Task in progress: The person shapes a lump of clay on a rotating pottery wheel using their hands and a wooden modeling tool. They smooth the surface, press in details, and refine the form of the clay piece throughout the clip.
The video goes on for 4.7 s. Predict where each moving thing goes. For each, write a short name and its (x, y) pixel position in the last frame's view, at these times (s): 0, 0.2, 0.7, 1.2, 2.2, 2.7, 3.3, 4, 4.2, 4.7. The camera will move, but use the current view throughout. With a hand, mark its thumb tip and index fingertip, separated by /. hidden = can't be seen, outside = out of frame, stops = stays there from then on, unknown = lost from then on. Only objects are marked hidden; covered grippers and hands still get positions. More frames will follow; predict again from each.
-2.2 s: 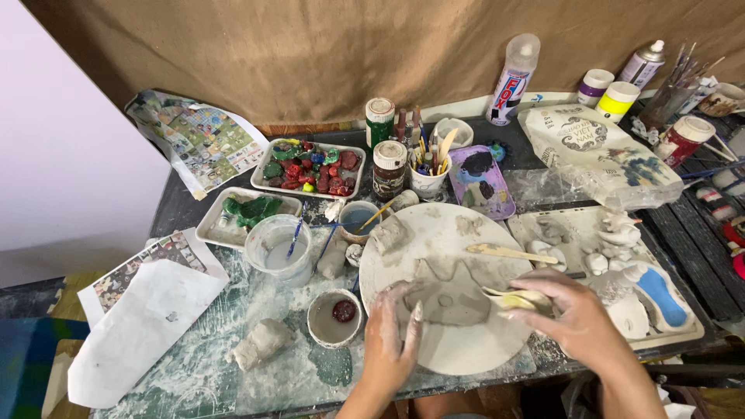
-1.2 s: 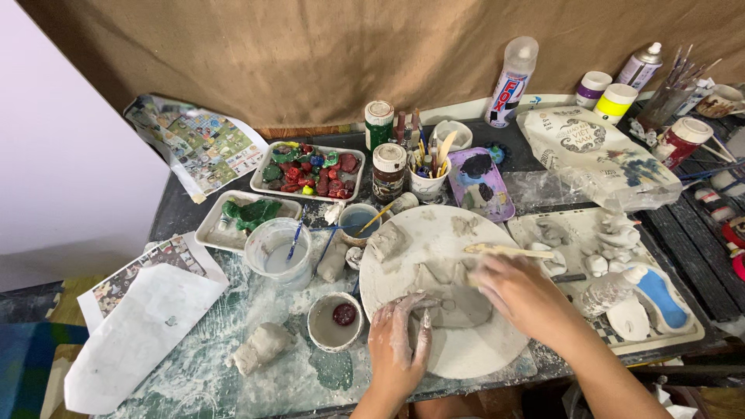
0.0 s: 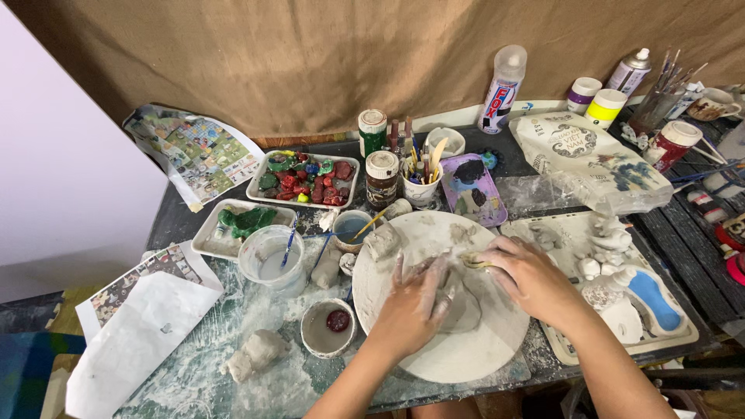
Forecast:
yellow clay-stained sponge: (477, 261) (484, 260) (469, 256) (449, 255) (445, 268) (439, 276) (435, 268) (442, 265) (449, 270) (439, 267)
cat-head-shaped clay slab: (453, 303) (452, 301) (451, 301) (441, 301) (438, 304) stops
left hand: (448, 300)/(442, 255) (448, 301)/(446, 260) (450, 303)/(436, 250) (420, 298)/(402, 251) (409, 297)/(396, 264) (410, 296)/(393, 263) (410, 298)/(395, 264) (411, 302)/(400, 269) stops
right hand: (495, 275)/(479, 255) (503, 275)/(489, 258) (486, 267)/(469, 254) (466, 261)/(448, 253) (451, 274)/(447, 270) (446, 281)/(438, 268) (436, 279)/(433, 254) (444, 278)/(442, 266) (450, 280)/(443, 268) (450, 273)/(432, 268)

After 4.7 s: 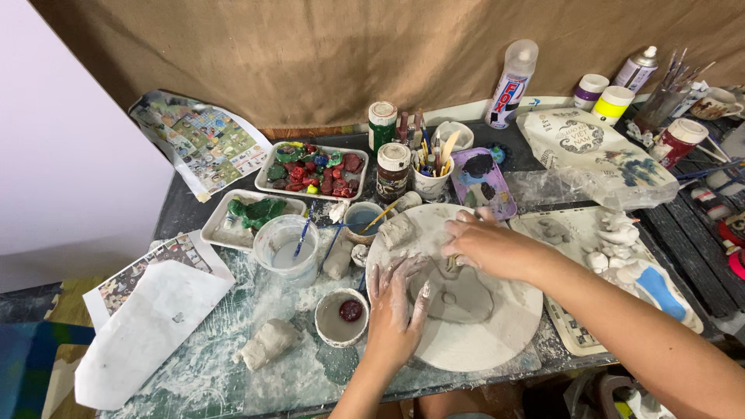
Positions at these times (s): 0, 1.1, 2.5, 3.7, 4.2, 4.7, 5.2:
yellow clay-stained sponge: (452, 261) (448, 254) (463, 254) (504, 282) (497, 285) (527, 298) (523, 345)
cat-head-shaped clay slab: (454, 296) (460, 295) (460, 295) (460, 295) (460, 295) (460, 295) (469, 295)
left hand: (428, 293)/(416, 261) (417, 275)/(405, 244) (421, 290)/(419, 259) (428, 296)/(418, 266) (426, 298)/(415, 270) (431, 310)/(422, 278) (417, 353)/(422, 318)
right hand: (463, 267)/(444, 261) (461, 260)/(446, 254) (478, 254)/(457, 253) (501, 290)/(487, 282) (506, 291)/(489, 278) (517, 306)/(512, 294) (510, 339)/(503, 324)

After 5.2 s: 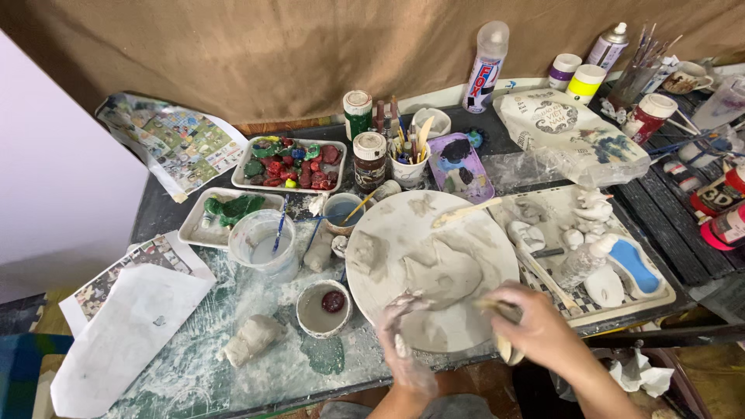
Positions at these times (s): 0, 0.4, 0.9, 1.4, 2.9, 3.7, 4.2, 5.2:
yellow clay-stained sponge: (503, 320) (505, 286) (515, 295) (495, 284) (465, 300) (480, 302) (506, 250) (504, 240)
cat-head-shaped clay slab: (445, 275) (447, 275) (451, 272) (451, 268) (453, 258) (453, 256) (452, 253) (444, 271)
left hand: (399, 335)/(403, 301) (379, 312)/(369, 280) (355, 326)/(348, 301) (331, 290)/(338, 264) (365, 316)/(371, 285) (383, 320)/(381, 286) (376, 295)/(376, 258) (395, 286)/(387, 261)
right hand: (490, 316)/(483, 301) (496, 291)/(498, 275) (506, 288)/(502, 275) (492, 271)/(497, 259) (472, 322)/(458, 296) (515, 313)/(476, 303) (529, 264)/(493, 270) (512, 248)/(506, 231)

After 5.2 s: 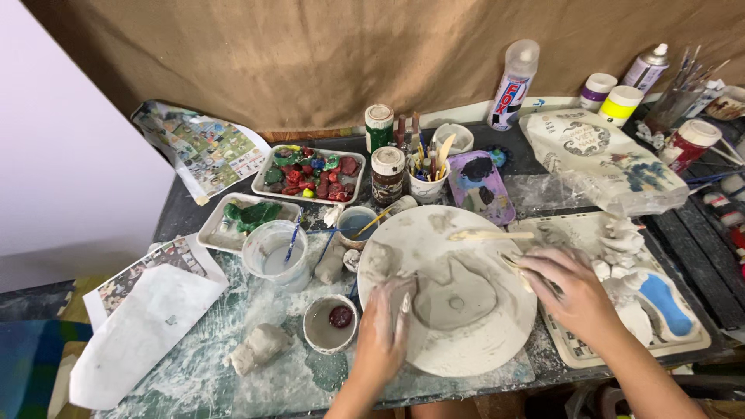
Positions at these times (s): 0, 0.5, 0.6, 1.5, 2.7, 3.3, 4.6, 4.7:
yellow clay-stained sponge: (520, 270) (510, 262) (507, 256) (497, 242) (412, 247) (419, 239) (408, 258) (408, 257)
left hand: (403, 309)/(396, 283) (404, 300)/(395, 266) (405, 302)/(398, 265) (414, 299)/(405, 254) (381, 285)/(365, 254) (389, 285)/(368, 256) (394, 284)/(371, 255) (395, 283)/(371, 255)
right hand: (528, 280)/(523, 261) (504, 268)/(498, 248) (503, 266)/(500, 239) (491, 253)/(482, 230) (421, 254)/(404, 246) (425, 243)/(419, 242) (423, 256)/(407, 254) (424, 255)/(407, 252)

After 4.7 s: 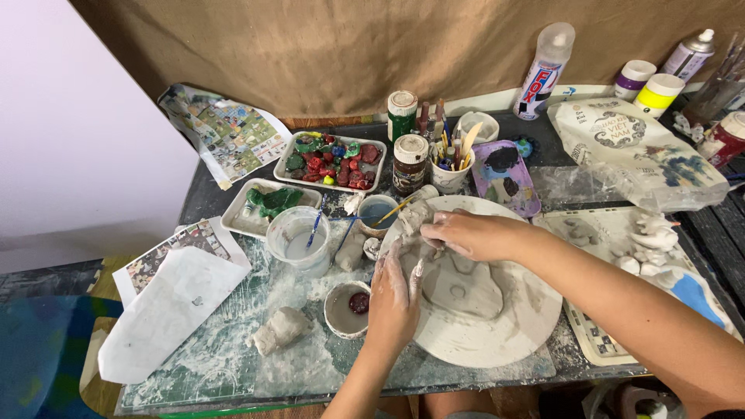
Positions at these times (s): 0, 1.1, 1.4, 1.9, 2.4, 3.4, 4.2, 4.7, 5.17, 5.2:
yellow clay-stained sponge: (433, 247) (443, 235) (464, 218) (511, 222) (459, 202) (451, 205) stops
cat-head-shaped clay slab: (460, 289) (460, 289) (460, 289) (460, 289) (460, 289) (466, 289) (476, 288) stops
flat wooden modeling knife: (547, 257) (547, 257) (547, 257) (547, 257) (547, 257) (547, 257) (544, 245) (582, 266) (567, 265) (567, 265)
left hand: (419, 273)/(396, 243) (420, 273)/(400, 242) (422, 275)/(403, 241) (435, 272)/(432, 238) (434, 276)/(432, 242) (428, 301)/(412, 266) (467, 337)/(475, 284) (470, 349)/(476, 287) (469, 361)/(477, 292) (469, 362)/(477, 293)
right hand: (449, 246)/(431, 242) (449, 235)/(442, 231) (474, 223)/(470, 215) (506, 220)/(497, 205) (478, 205)/(462, 178) (500, 326)/(506, 288) (564, 273)/(563, 253) (606, 283)/(609, 277) (579, 284)/(584, 269) (579, 283)/(583, 269)

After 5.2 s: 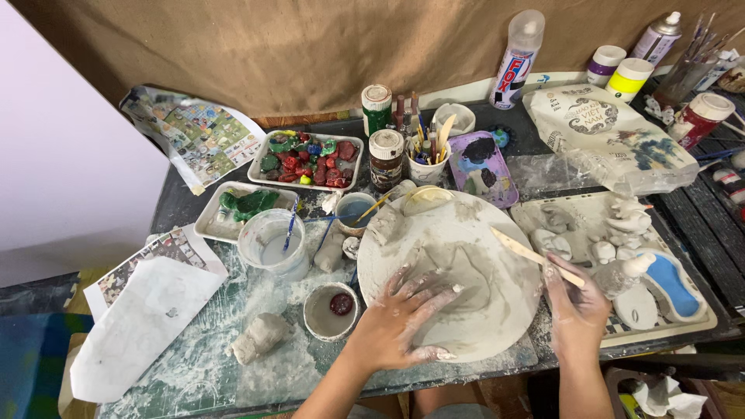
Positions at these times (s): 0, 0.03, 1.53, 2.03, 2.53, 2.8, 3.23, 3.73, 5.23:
flat wooden modeling knife: (537, 257) (537, 257) (541, 294) (522, 245) (490, 229) (495, 235) stops
left hand: (445, 358)/(452, 288) (445, 359)/(452, 289) (441, 342)/(438, 276) (390, 290)/(385, 257) (388, 275)/(393, 264) (375, 274)/(379, 265) (331, 279)/(331, 263) (331, 280)/(328, 254) (382, 250)/(365, 214)
right hand: (552, 274)/(557, 259) (552, 273)/(556, 258) (541, 297)/(534, 287) (527, 254)/(532, 245) (514, 251)/(511, 229) (530, 267)/(531, 242) (510, 297)/(517, 266) (519, 302)/(520, 272) (531, 294)/(543, 269)

